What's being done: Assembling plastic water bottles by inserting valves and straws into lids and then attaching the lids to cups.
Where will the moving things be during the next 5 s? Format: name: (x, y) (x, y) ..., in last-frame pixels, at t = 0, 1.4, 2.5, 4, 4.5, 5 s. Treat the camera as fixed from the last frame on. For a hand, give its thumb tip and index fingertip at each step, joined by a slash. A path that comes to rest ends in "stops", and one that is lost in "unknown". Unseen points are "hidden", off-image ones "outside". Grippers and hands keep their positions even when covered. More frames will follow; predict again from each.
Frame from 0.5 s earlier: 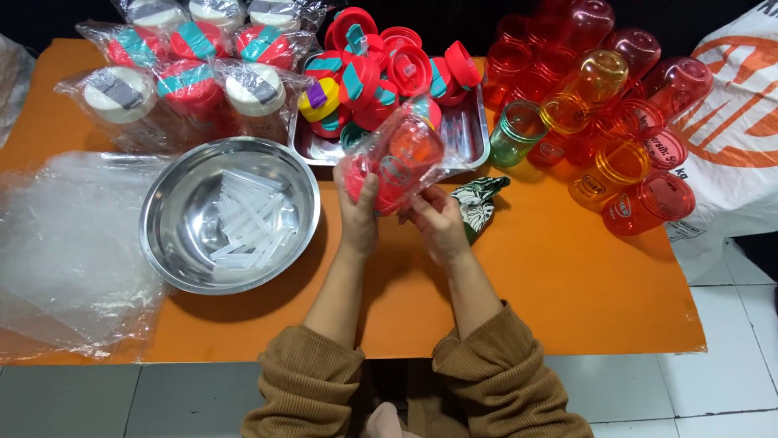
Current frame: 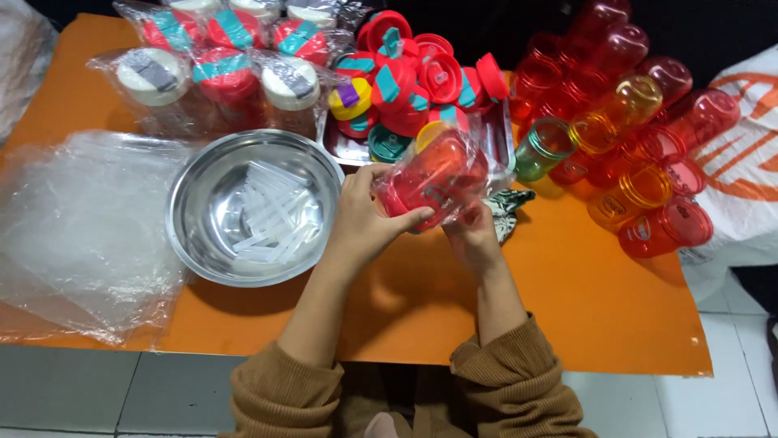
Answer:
red bottle wrapped in clear plastic: (432, 178) (293, 12) (336, 17) stops
red translucent plastic cup: (664, 229) (664, 229) (664, 229) (658, 276) (589, 254) (436, 197)
left hand: (430, 221)/(391, 173) (292, 30)/(278, 5) (427, 114)/(424, 87) (649, 297)/(632, 254) (601, 285)/(560, 236) (414, 191)/(427, 173)
right hand: (434, 215)/(440, 195) (310, 33)/(326, 12) (441, 149)/(446, 126) (633, 312)/(660, 285) (604, 307)/(629, 276) (459, 235)/(487, 203)

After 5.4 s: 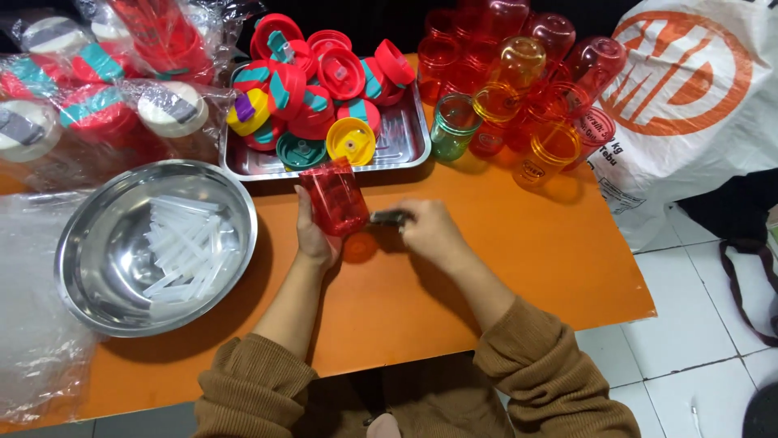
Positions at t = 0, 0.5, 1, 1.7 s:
green and white patterned cloth: (391, 219) (337, 177) (332, 204) (327, 199)
left hand: (297, 188)/(329, 170) (302, 185)/(344, 169) (314, 187)/(337, 177) (318, 192)/(333, 179)
right hand: (405, 222)/(387, 211) (336, 231)/(328, 190) (334, 226)/(341, 218) (331, 219)/(327, 193)

